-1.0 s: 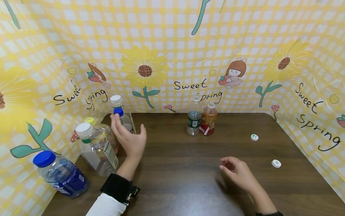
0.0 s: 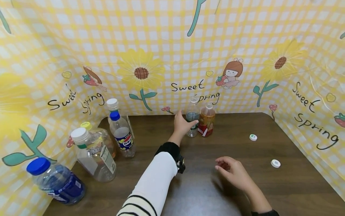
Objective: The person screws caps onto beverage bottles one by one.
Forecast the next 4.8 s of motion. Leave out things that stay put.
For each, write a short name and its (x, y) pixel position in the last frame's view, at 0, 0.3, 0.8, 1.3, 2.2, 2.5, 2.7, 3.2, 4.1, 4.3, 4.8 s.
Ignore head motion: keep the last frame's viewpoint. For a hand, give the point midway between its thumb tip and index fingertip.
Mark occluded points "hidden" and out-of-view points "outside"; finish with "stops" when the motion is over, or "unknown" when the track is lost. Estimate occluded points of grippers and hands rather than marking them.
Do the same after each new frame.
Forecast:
clear water bottle with green label: (192, 119) (192, 118) (193, 118) (191, 122) (187, 128) (187, 133) (187, 137) (186, 144) (185, 160) stops
left hand: (183, 114) (186, 112) (188, 112) (187, 113) (184, 119) (184, 124) (183, 128) (182, 137) (183, 153) stops
right hand: (209, 163) (210, 162) (210, 162) (210, 163) (212, 164) (212, 165) (212, 165) (211, 165) (212, 165) (215, 164) (230, 157)

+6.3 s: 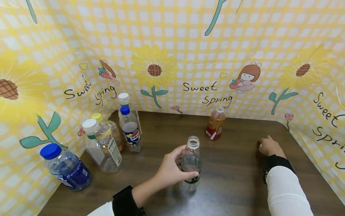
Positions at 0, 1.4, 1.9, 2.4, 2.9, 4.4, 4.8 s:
white cap with green logo: hidden (255, 152) (251, 154) (247, 157) (242, 158) (201, 145) (201, 145)
right hand: (254, 143) (246, 151) (241, 153) (236, 157) (230, 158) (191, 145) (192, 145)

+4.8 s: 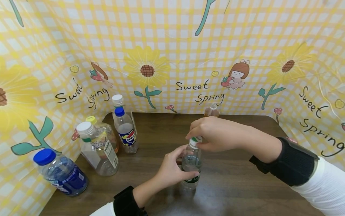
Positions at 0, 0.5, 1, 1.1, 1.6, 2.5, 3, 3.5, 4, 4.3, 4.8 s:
clear water bottle with green label: (191, 165) (194, 165) (194, 165) (194, 164) (193, 165) (191, 163) (187, 161) (186, 162) (185, 164) (177, 162) (156, 156)
white cap with green logo: (196, 141) (198, 140) (198, 143) (198, 142) (197, 140) (197, 138) (190, 137) (189, 138) (186, 141) (177, 138) (152, 134)
left hand: (190, 157) (193, 158) (193, 156) (193, 157) (193, 156) (190, 155) (184, 153) (183, 153) (183, 155) (175, 153) (151, 148)
right hand: (187, 142) (190, 141) (191, 142) (190, 143) (191, 141) (191, 138) (200, 144) (197, 162) (197, 168) (197, 170) (199, 171)

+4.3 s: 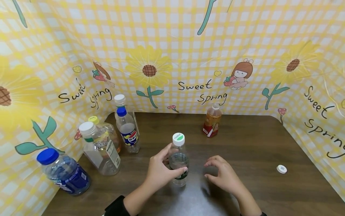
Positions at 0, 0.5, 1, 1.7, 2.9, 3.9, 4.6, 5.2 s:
clear water bottle with green label: (178, 162) (157, 156) (135, 150) (131, 145) (130, 141) (131, 146) (127, 144) (125, 144)
white cap with green logo: (178, 139) (153, 134) (130, 129) (125, 125) (123, 122) (126, 130) (121, 123) (117, 123)
left hand: (177, 153) (153, 149) (131, 143) (127, 139) (126, 136) unknown
right hand: (199, 171) (201, 171) (206, 171) (208, 173) (208, 175) (210, 177) stops

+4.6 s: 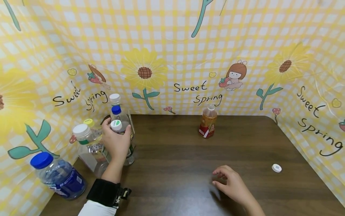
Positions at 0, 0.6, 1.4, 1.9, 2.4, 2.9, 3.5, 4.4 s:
tea bottle with orange-red label: (208, 122) (208, 122) (208, 122) (208, 122) (209, 121) (209, 122) (204, 128) (194, 138)
left hand: (115, 121) (111, 119) (191, 122) (198, 119) (202, 115) (204, 117) (200, 121) (190, 132)
right hand: (207, 177) (207, 178) (210, 175) (211, 173) (213, 172) (213, 172) (210, 172) (209, 172)

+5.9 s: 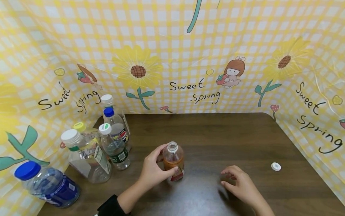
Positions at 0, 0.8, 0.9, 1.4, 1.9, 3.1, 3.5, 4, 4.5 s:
tea bottle with orange-red label: (174, 163) (172, 162) (172, 162) (173, 161) (181, 155) (187, 154) (189, 156) (189, 159) (187, 157)
white cap with gray print: (276, 166) (276, 166) (273, 165) (259, 158) (208, 137) (189, 134) (190, 136) (190, 139) (188, 135)
left hand: (168, 155) (167, 155) (167, 155) (169, 153) (176, 148) (183, 144) stops
right hand: (215, 177) (261, 161) (262, 162) (249, 157) (200, 137) (180, 134) (182, 135) (185, 134) (180, 127)

